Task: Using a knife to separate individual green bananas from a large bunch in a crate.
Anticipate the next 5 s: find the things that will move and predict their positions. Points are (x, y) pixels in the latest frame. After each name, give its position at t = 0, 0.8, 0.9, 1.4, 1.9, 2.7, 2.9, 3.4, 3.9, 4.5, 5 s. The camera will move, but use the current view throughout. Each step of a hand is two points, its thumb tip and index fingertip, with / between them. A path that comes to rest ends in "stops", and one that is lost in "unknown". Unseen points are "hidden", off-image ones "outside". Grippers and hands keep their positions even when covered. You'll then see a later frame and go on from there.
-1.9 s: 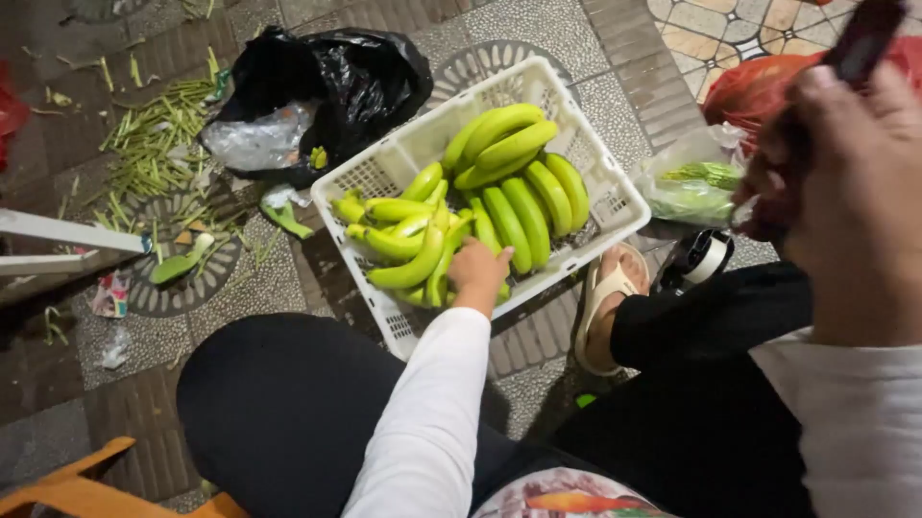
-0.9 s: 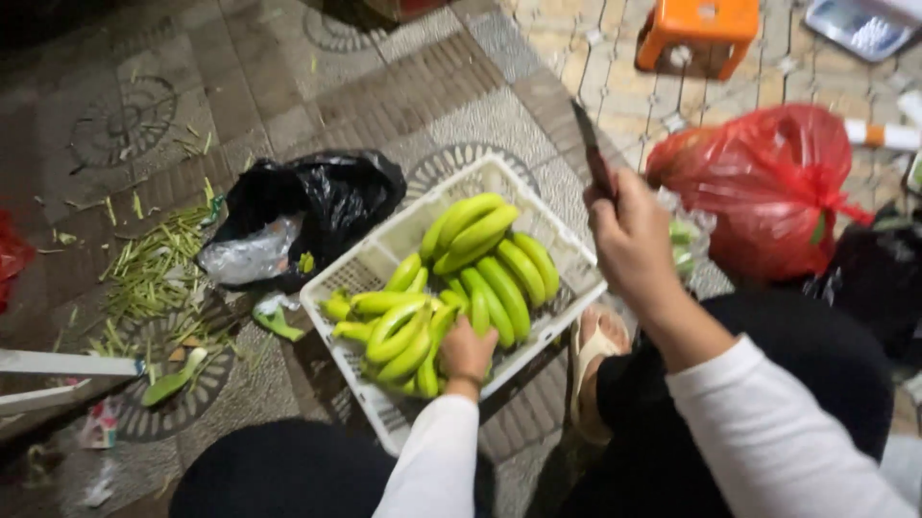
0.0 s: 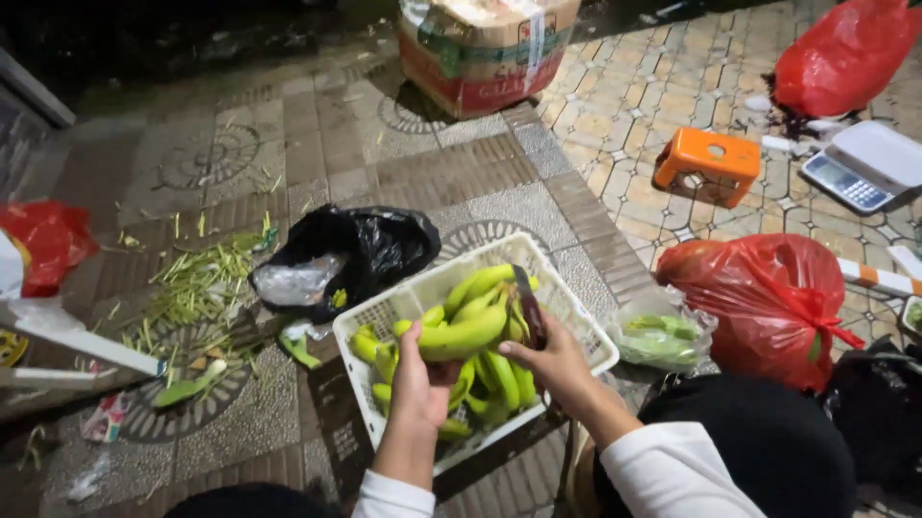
red-handled utility knife: (530, 308) (513, 338) (518, 351) (548, 391) (526, 420) (540, 439) (539, 439) (537, 432) (535, 424) stops
bunch of green bananas: (467, 334) (469, 358) (471, 363) (472, 402) (477, 407) (492, 413) (492, 411) (494, 408) (493, 408) (495, 408) (488, 411)
left hand: (415, 322)/(435, 319) (473, 385)/(451, 337) (471, 390)/(455, 342) (495, 455)/(469, 377) (506, 438)/(484, 390) (516, 444)/(521, 391) (507, 459)/(518, 394) (510, 451)/(517, 393) (508, 446)/(514, 397) (513, 449)/(515, 388) (479, 377)/(465, 343)
right hand: (499, 347)/(510, 303) (487, 369)/(501, 340) (478, 382)/(494, 359) (528, 415)/(535, 409) (531, 448)/(538, 442) (539, 452)/(548, 458) (536, 457)/(546, 464) (538, 455)/(542, 463) (528, 453)/(539, 447) (531, 448)/(533, 449) (533, 437)/(534, 450)

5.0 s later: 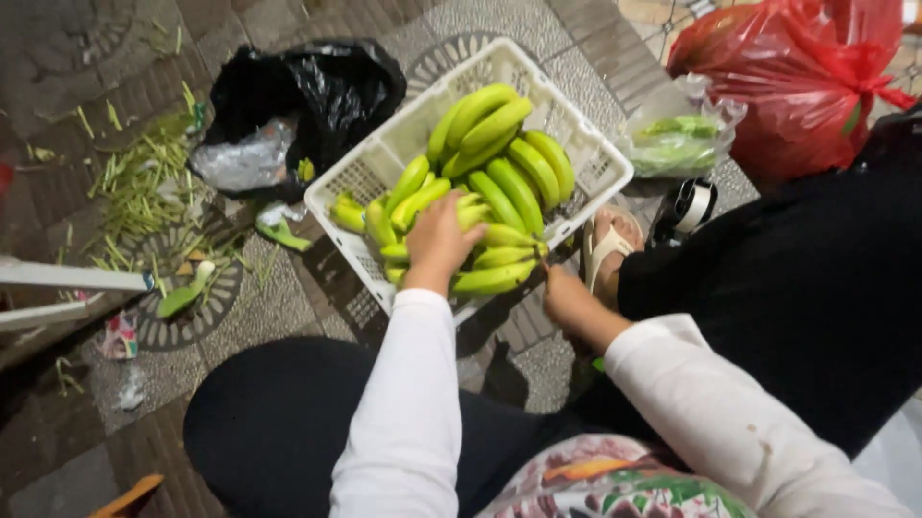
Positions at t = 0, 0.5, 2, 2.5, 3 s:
curved green banana: (464, 214) (424, 180) stops
left hand: (482, 227)/(460, 193) (513, 302)/(530, 233) (516, 269)/(524, 232) (516, 266)/(523, 234) (517, 277)/(524, 237)
right hand: (549, 276)/(551, 287) (553, 305)/(559, 299) (538, 266)/(539, 266) (555, 274)/(560, 274) (562, 279)/(561, 285)

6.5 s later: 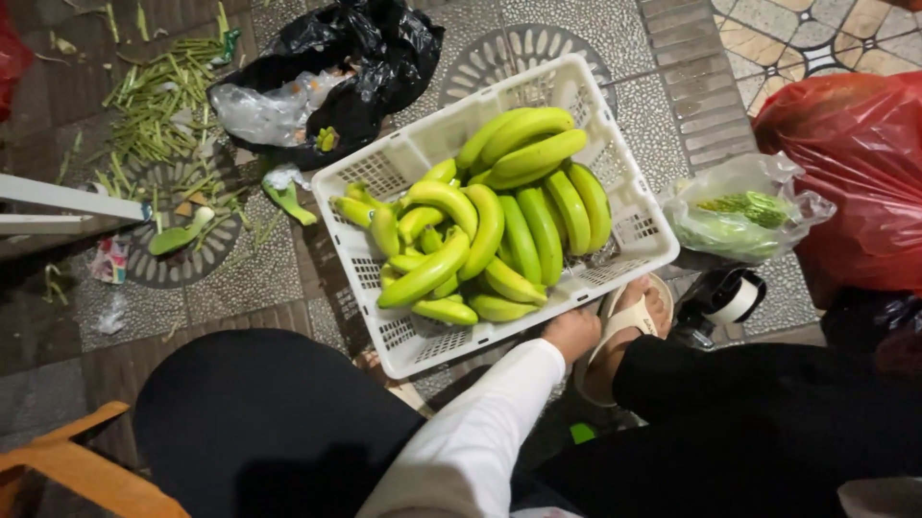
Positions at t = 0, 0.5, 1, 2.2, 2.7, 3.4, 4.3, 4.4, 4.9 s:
red-handled utility knife: hidden hidden outside outside (920, 231) (618, 303) (545, 333) (546, 331) (537, 341)
bunch of green bananas: (523, 145) (523, 145) (525, 140) (463, 270) (481, 275) (490, 301) (467, 287) stops
left hand: (587, 303)/(596, 301) (474, 197)/(475, 200) (557, 180)/(541, 97) (462, 369)/(466, 294) (492, 338)/(514, 249) (478, 362)/(513, 311) (500, 358)/(506, 315) (501, 359)/(508, 317) (493, 343)/(504, 318)

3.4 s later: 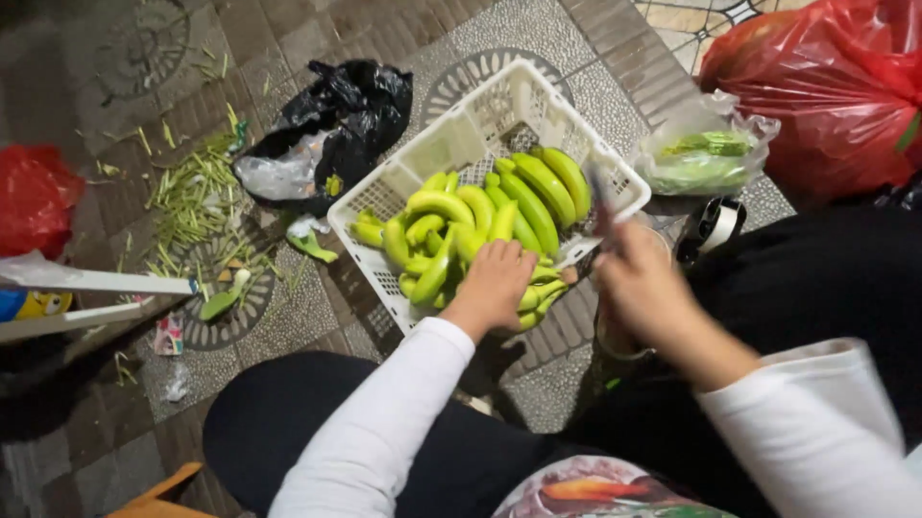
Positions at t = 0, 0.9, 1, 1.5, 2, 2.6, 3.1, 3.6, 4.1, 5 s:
red-handled utility knife: (605, 219) (561, 286) (562, 283) (554, 289) (551, 295) (553, 290) (559, 278) (561, 278) (558, 281) (563, 296)
bunch of green bananas: (507, 269) (484, 265) (483, 266) (482, 271) (482, 270) (484, 266) (481, 267) (478, 267) (480, 272) (482, 278)
left hand: (508, 320)/(527, 266) (528, 317)/(522, 273) (529, 318)/(525, 274) (519, 307)/(521, 278) (521, 325)/(524, 274) (521, 308)/(524, 276) (521, 293)/(524, 282) (520, 288)/(523, 282) (519, 296)/(523, 287) (519, 300)/(517, 288)
right hand: (596, 262)/(597, 243) (566, 309)/(571, 308) (566, 309)/(571, 308) (559, 315)/(563, 316) (556, 314)/(560, 317) (561, 307)/(565, 311) (574, 305)/(579, 307) (562, 301)/(578, 304) (575, 304)/(585, 308) (581, 311)/(590, 312)

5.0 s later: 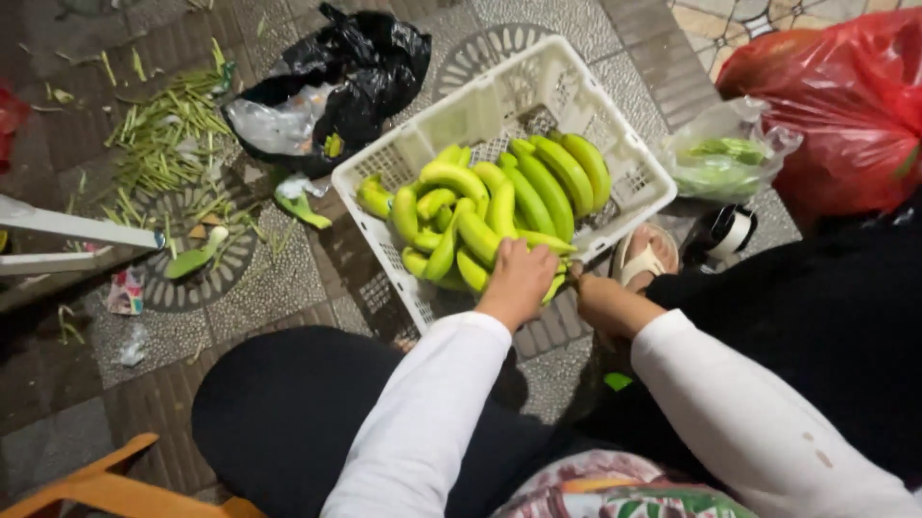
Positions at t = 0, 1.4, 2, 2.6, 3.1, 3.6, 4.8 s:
red-handled utility knife: (575, 278) (572, 275) (573, 284) (569, 277) (569, 281) (566, 280) (597, 226)
bunch of green bananas: (507, 250) (508, 265) (510, 265) (504, 266) (506, 269) (505, 270) (515, 253)
left hand: (546, 276)/(546, 264) (547, 307)/(547, 260) (548, 308)/(546, 262) (546, 303)/(542, 258) (537, 299)/(540, 260) (537, 275)/(539, 269) (533, 287)/(526, 238)
right hand: (591, 295)/(601, 296) (587, 291)/(586, 295) (583, 312)/(578, 308) (575, 287)/(583, 304) (570, 308)/(586, 307) (579, 307)/(586, 308) (579, 251)/(596, 248)

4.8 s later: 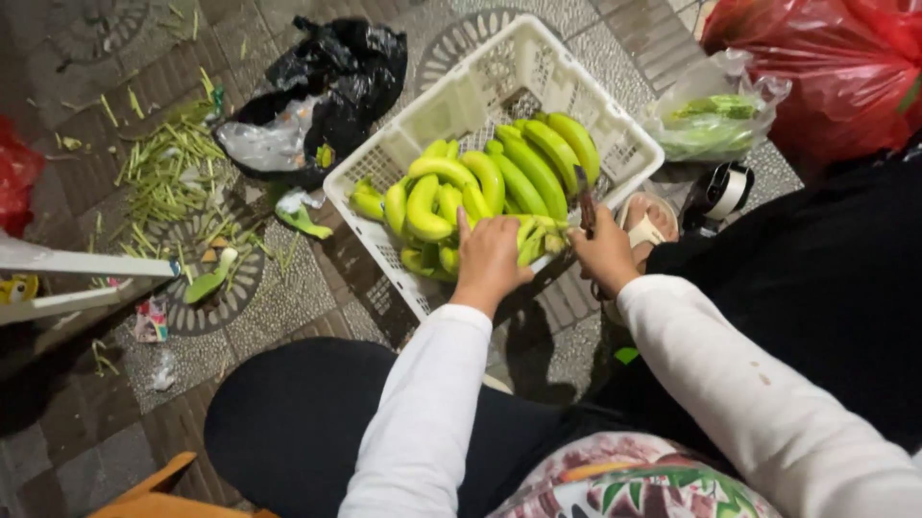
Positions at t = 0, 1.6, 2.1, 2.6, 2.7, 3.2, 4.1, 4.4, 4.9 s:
red-handled utility knife: (586, 206) hidden hidden outside outside outside outside outside outside
single green banana: hidden (493, 104) (493, 104) (493, 104) (493, 104) (510, 94) (442, 146) (461, 150) (461, 150)
left hand: (529, 274)/(517, 227) (467, 148)/(462, 139) (449, 178)/(428, 155) (437, 98)/(401, 65) (482, 96)/(456, 72) (539, 117)/(518, 100) (439, 152)/(412, 114) (537, 172)/(541, 157) (595, 186)/(600, 172)

